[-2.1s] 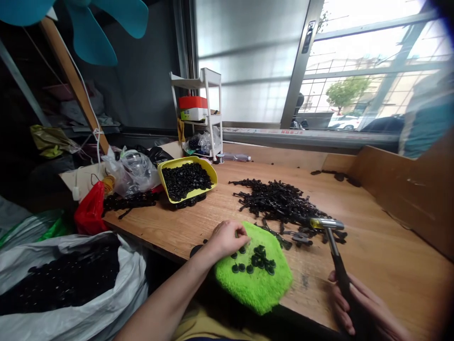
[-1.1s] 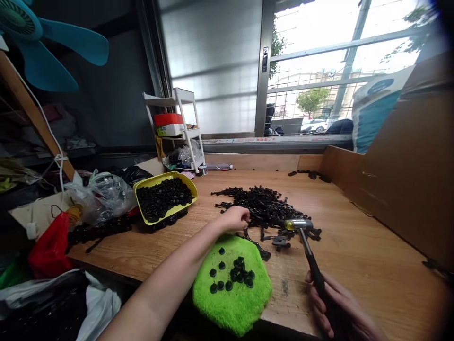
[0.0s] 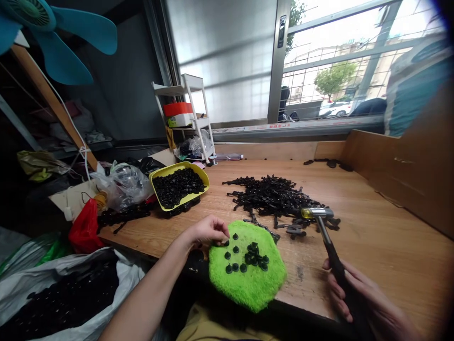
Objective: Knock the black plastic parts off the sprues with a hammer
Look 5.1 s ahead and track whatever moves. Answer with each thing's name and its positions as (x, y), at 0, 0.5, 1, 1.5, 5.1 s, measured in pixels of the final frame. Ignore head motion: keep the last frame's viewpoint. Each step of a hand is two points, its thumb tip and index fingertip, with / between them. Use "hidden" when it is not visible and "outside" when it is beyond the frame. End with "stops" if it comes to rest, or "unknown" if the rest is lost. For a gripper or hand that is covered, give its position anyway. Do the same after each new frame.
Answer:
hammer with yellow tip and black handle: (331, 250) (332, 250) (333, 250) (331, 248) (265, 245)
bunch of black plastic sprues: (265, 228) (265, 228) (265, 228) (265, 228) (220, 235)
left hand: (229, 241)/(228, 239) (267, 228)/(266, 229) (271, 225)/(270, 226) (227, 234)/(225, 236) (224, 236)/(221, 230)
right hand: (342, 267)/(329, 267) (346, 267)/(330, 266) (348, 268)/(333, 267) (343, 265)/(330, 267) (292, 269)/(283, 255)

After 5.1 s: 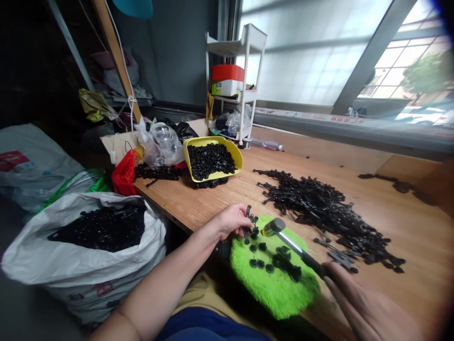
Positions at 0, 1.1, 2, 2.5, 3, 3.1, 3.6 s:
hammer with yellow tip and black handle: (304, 255) (295, 252) (300, 248) (303, 246) (302, 251) (301, 250) (330, 263)
left hand: (255, 228)/(252, 220) (255, 228)/(250, 220) (256, 222)/(253, 224) (258, 224)/(254, 221) (259, 224)/(253, 221) (260, 224)/(254, 222) (260, 226)/(257, 230)
right hand: (341, 298)/(326, 275) (320, 276)/(311, 260) unknown

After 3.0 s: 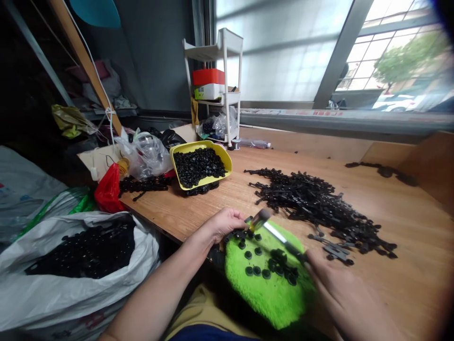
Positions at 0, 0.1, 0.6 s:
hammer with yellow tip and black handle: (295, 251) (294, 250) (325, 259)
left hand: (251, 228)/(245, 226) (252, 228)/(246, 227) (251, 231)/(249, 235)
right hand: (306, 263)/(309, 270) (311, 266)/(307, 265) (360, 317)/(345, 279)

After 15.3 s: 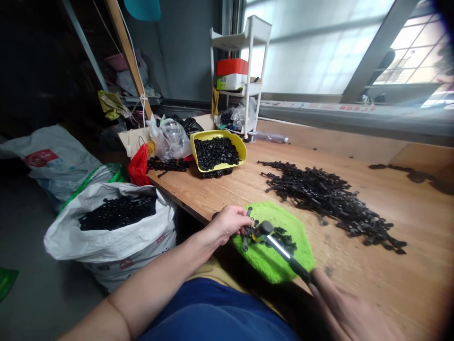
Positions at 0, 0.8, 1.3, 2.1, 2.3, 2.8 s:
bunch of black plastic sprues: (248, 230) (253, 222) stops
left hand: (254, 224)/(245, 224) (262, 220)/(259, 220) stops

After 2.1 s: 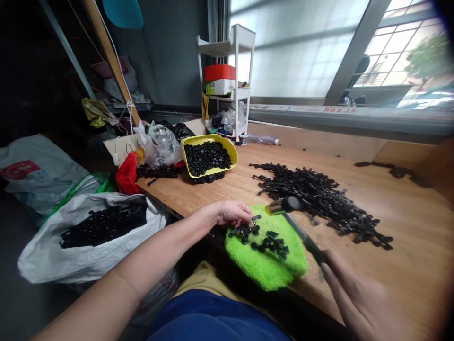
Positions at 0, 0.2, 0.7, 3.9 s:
hammer with yellow tip and black handle: (309, 243) (305, 244) (316, 249) (315, 261)
bunch of black plastic sprues: (245, 229) (246, 230) (245, 228) (237, 253)
left hand: (254, 227)/(250, 226) (254, 227)/(250, 226) (254, 225)/(249, 224) (245, 243)/(245, 251)
right hand: (320, 269)/(313, 251) (320, 270)/(314, 253) (339, 284)/(327, 265) (334, 296)/(321, 277)

